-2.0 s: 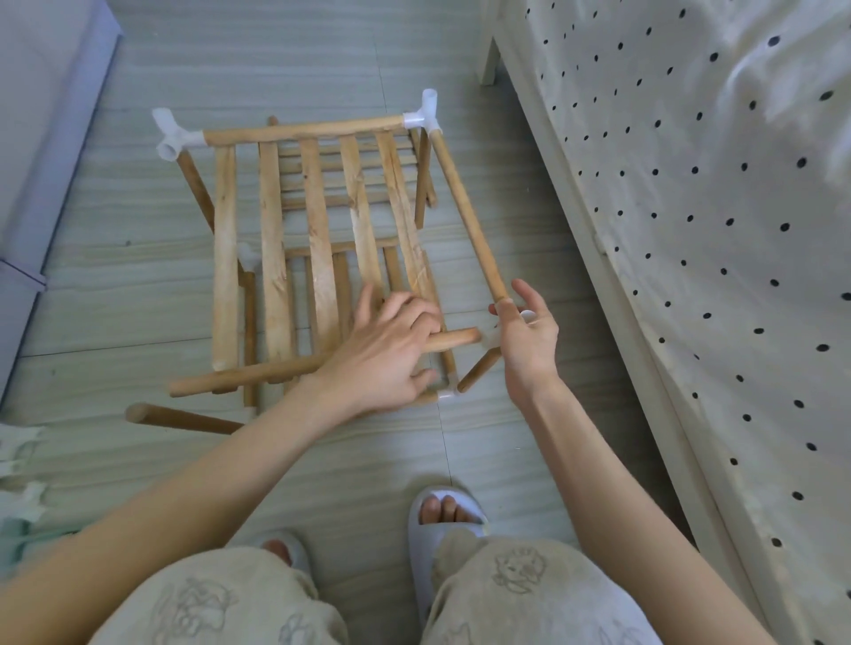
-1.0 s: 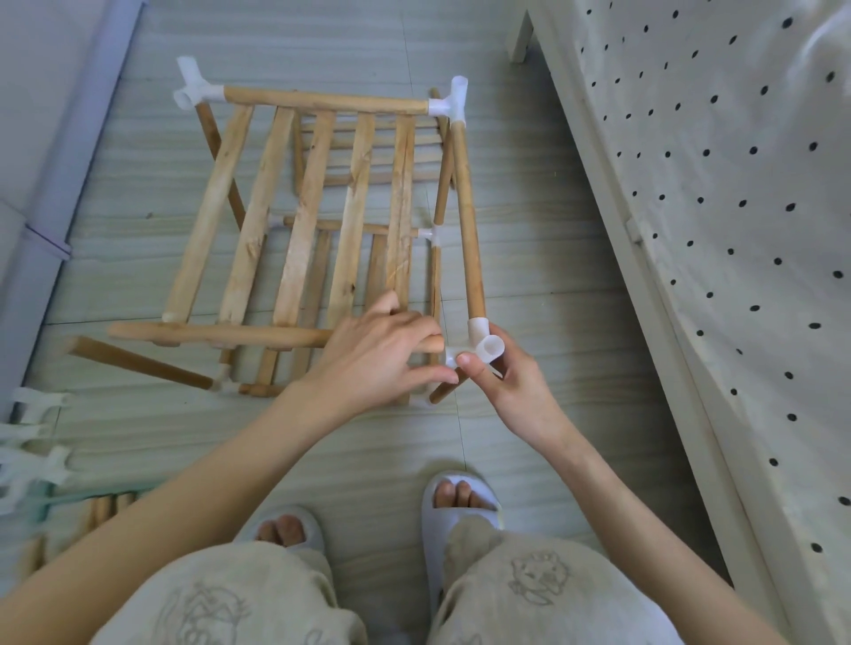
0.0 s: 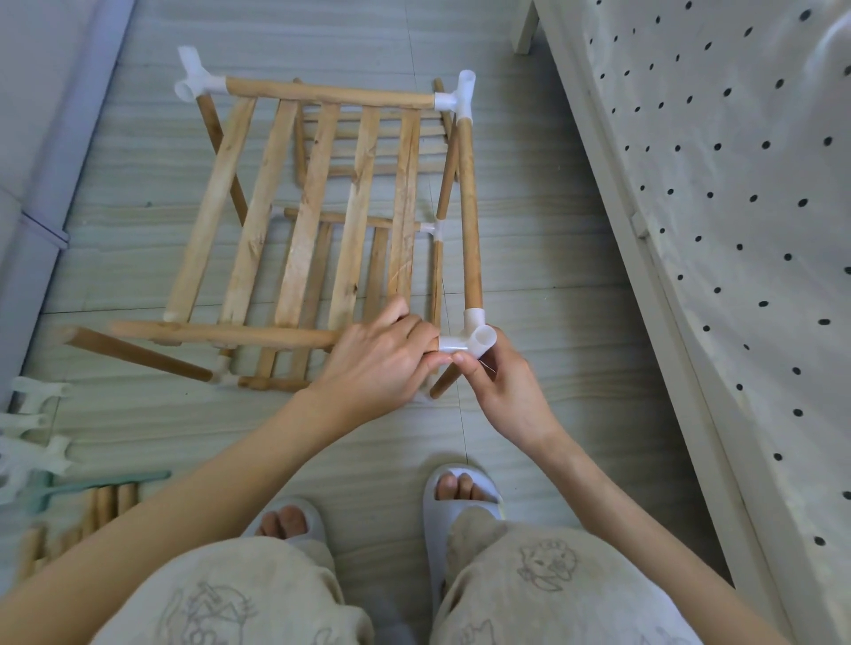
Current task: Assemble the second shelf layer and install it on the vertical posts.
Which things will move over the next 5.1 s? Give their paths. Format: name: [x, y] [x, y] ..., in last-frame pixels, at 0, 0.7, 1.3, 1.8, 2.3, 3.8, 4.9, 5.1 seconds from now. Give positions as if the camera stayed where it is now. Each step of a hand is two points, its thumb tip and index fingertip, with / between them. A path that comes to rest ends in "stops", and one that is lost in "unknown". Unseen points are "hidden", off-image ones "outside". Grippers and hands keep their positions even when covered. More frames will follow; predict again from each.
wooden slatted rack with white joints: [322, 217] [323, 218] [329, 217] [357, 214] [342, 225] [447, 203] [443, 208] [446, 214]
left hand: [444, 350]/[415, 349] [405, 352]/[376, 347] [428, 335]/[400, 335] [422, 290]/[434, 285] [202, 228]/[206, 205] [303, 324]/[282, 284] [294, 303]/[290, 290] [292, 305]/[292, 292]
right hand: [453, 350]/[469, 356] [515, 268]/[456, 295] [475, 254]/[469, 282] [498, 214]/[515, 211] [215, 217]/[239, 175] [263, 267]/[287, 293] [263, 272]/[265, 288] [264, 278]/[268, 292]

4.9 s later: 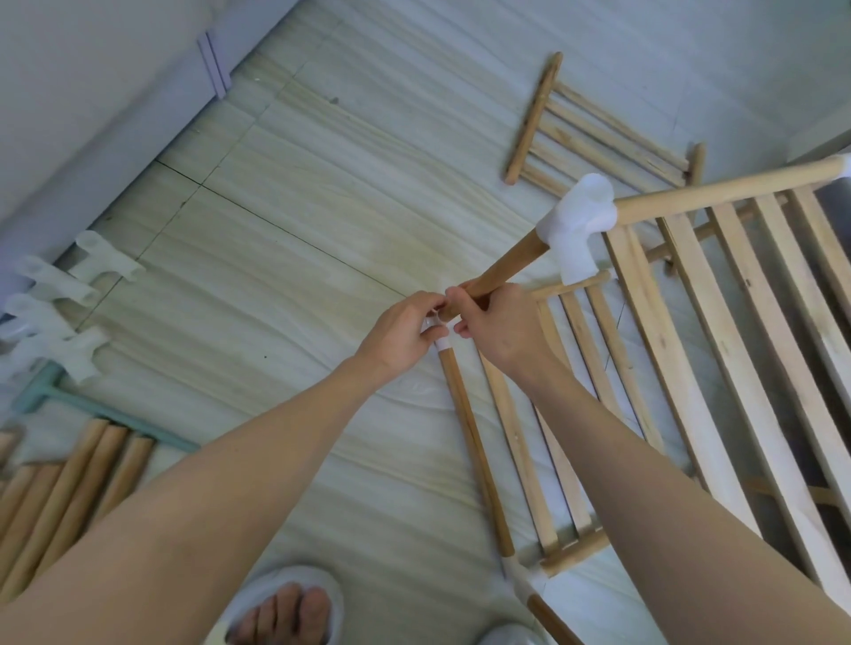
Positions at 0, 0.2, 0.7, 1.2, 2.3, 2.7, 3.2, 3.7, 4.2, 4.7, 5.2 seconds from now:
wooden slatted rack with white joints: [745, 359] [738, 365] [748, 404] [747, 410] [685, 359] [685, 359] [685, 359] [685, 359] [685, 359] [718, 348] [703, 340]
white plastic corner connector: [74, 352] [74, 352] [74, 352] [74, 352] [146, 356] [171, 357] hidden hidden outside outside outside
left hand: [444, 325]/[445, 304] [439, 325]/[445, 306] [414, 251]/[442, 237] [586, 149]/[611, 168] [74, 360]/[108, 310] [178, 326]/[180, 302] unknown
right hand: [454, 287]/[443, 305] [447, 291]/[438, 307] [472, 311]/[476, 311] [604, 274]/[618, 195] [301, 428]/[306, 378] [330, 414]/[343, 379] unknown

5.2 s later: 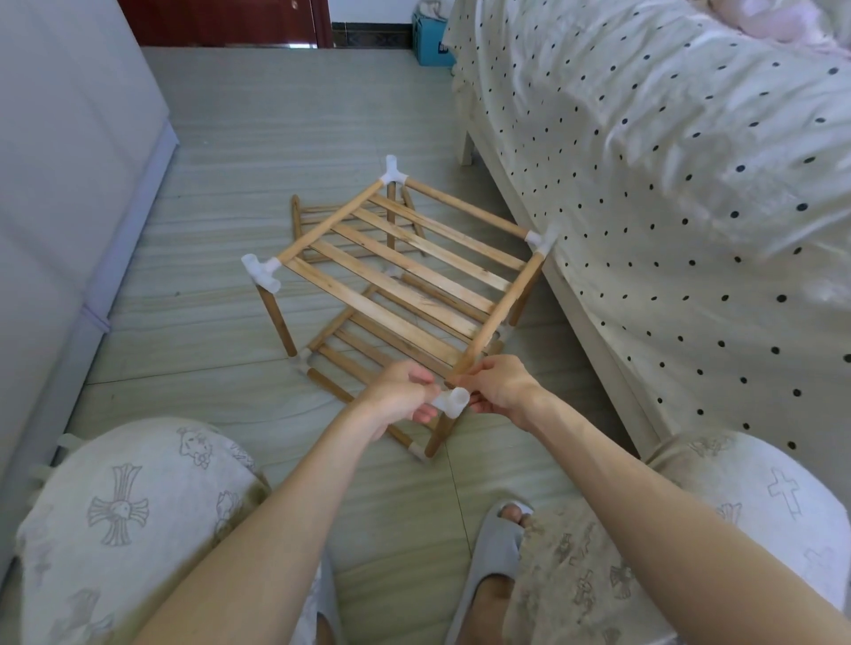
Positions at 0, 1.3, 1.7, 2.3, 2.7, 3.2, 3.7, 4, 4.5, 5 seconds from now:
wooden slatted rack with white joints: [406, 273] [388, 277] [389, 275] [398, 275] [398, 275] [398, 275] [398, 275] [398, 275] [398, 275] [395, 284]
white plastic corner connector: [451, 400] [357, 406] [354, 402] [325, 388] stops
round wooden rod: hidden hidden hidden hidden hidden [124, 610] [137, 553] [126, 424] [271, 294] [340, 252]
left hand: [438, 387]/[433, 380] [341, 400]/[349, 381] [372, 414]/[356, 381] [239, 332]/[237, 308] [94, 460]/[109, 452] [164, 568]/[146, 554] [133, 459]/[143, 457] [105, 358]/[109, 357] [225, 238]/[227, 235] [246, 231]/[245, 220]
right hand: [455, 380]/[459, 380] [405, 380]/[401, 385] [391, 385]/[376, 371] [277, 303]/[263, 302] [159, 420]/[163, 412] [242, 504]/[243, 478] [206, 437]/[214, 427] [184, 331]/[175, 332] [237, 282]/[243, 302] [327, 251]/[322, 258]

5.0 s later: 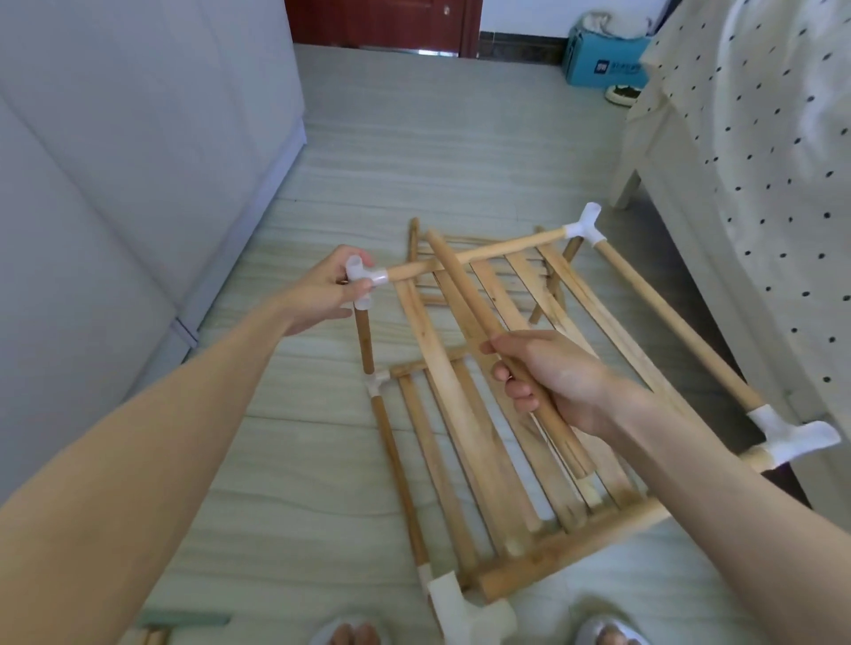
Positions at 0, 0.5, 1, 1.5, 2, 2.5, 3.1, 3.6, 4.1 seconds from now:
wooden slatted rack with white joints: [539, 372] [489, 354] [485, 327] [483, 330] [477, 335] [470, 328] [455, 322] [446, 327] [444, 322]
white plastic corner connector: [468, 616] [468, 616] [468, 616] [468, 616] [468, 616] [468, 616] [719, 518] [692, 513] [683, 507]
round wooden rod: [509, 354] [515, 392] [536, 461] [517, 456] [485, 470] [503, 466] [489, 469] [492, 476] [484, 473]
left hand: [374, 283]/[376, 269] [296, 327]/[298, 327] [307, 422]/[298, 423] [303, 416]/[300, 420] [287, 412]/[295, 399] [300, 421]/[291, 401] [632, 503]/[625, 446] [693, 534]/[651, 491] [660, 515]/[634, 488]
right hand: [489, 347]/[480, 355] [488, 381]/[482, 402] [512, 459]/[520, 448] [498, 460]/[499, 437] [453, 475]/[469, 472] [480, 460]/[479, 447] [730, 475]/[693, 454] [723, 482]/[674, 439] [657, 408]/[610, 412]

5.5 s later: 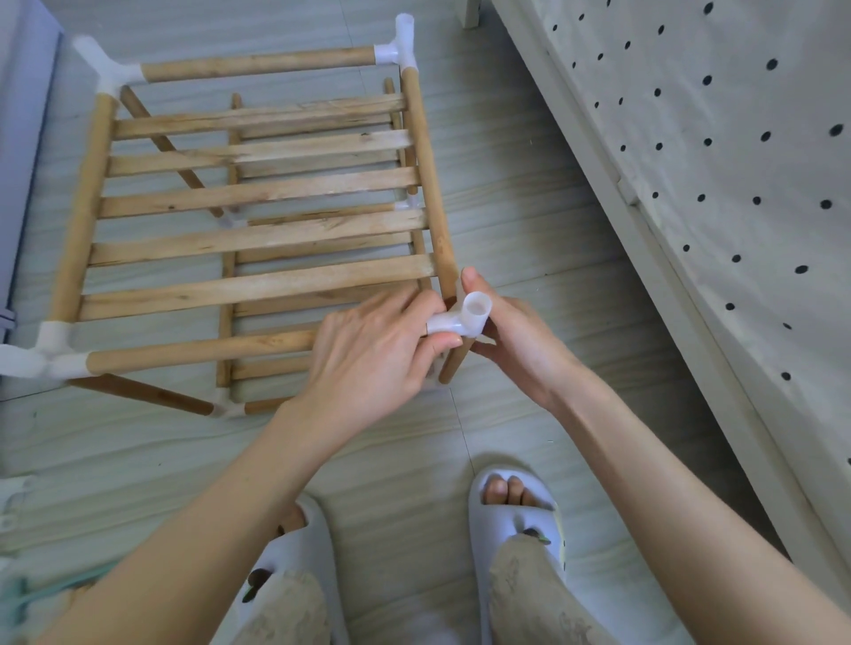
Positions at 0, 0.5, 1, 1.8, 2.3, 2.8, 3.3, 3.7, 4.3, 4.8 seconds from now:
wooden slatted rack with white joints: [262, 210] [257, 209] [250, 212] [246, 203] [208, 224] [202, 228] [195, 227] [204, 218] [201, 220] [198, 204]
white plastic corner connector: [465, 317] [465, 315] [460, 329] [439, 332] [346, 401] [347, 405] [355, 388] [361, 394] [362, 393] [347, 388]
round wooden rod: [259, 344] [257, 345] [253, 353] [234, 343] [141, 369] [150, 372] [145, 362] [156, 366] [150, 363] [141, 342]
left hand: [457, 327]/[428, 326] [458, 331]/[432, 322] [448, 339]/[428, 329] [428, 341]/[420, 337] [347, 416]/[339, 386] [328, 374]/[334, 374] [324, 366]/[344, 358] [346, 374]/[355, 378] [340, 369]/[335, 379] [325, 369]/[330, 381]
right hand: [458, 272]/[430, 323] [469, 320]/[461, 293] [464, 342]/[464, 319] [464, 329]/[446, 318] [348, 368]/[364, 392] [347, 369]/[358, 400] [364, 350]/[366, 382] [349, 358]/[358, 412] [350, 358]/[341, 402] [342, 353]/[334, 410]

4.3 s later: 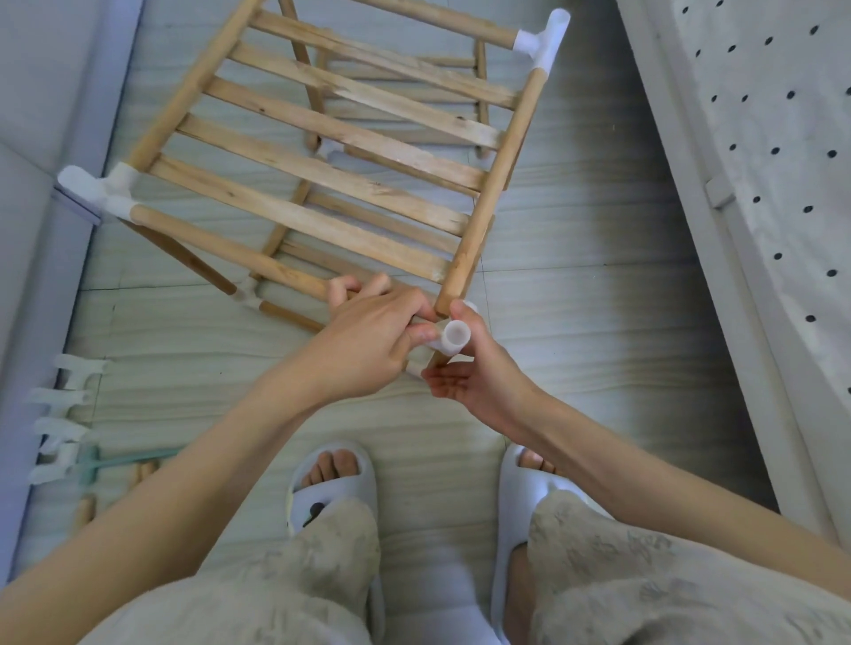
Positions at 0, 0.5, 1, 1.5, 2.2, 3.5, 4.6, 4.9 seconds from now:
wooden slatted rack with white joints: [339, 149] [342, 132] [310, 134] [296, 132] [322, 141] [331, 149] [365, 145] [363, 146]
white plastic corner connector: [452, 334] [443, 326] [323, 341] [301, 338] [264, 334] [259, 331] [326, 329] [329, 327]
round wooden rod: [277, 271] [274, 251] [188, 230] [166, 227] [166, 214] [180, 199] [230, 199] [230, 198]
left hand: [434, 309]/[428, 318] [426, 305]/[421, 319] [311, 291]/[302, 322] [326, 335]/[312, 291] [277, 328]/[288, 296] [264, 281]/[238, 309] [303, 236]/[362, 233] [305, 237]/[359, 235]
right hand: [444, 301]/[420, 341] [445, 294]/[413, 347] [406, 313]/[379, 264] [327, 299]/[299, 266] [316, 307]/[298, 295] [333, 309]/[352, 299] [385, 303]/[412, 278] [382, 303]/[407, 279]

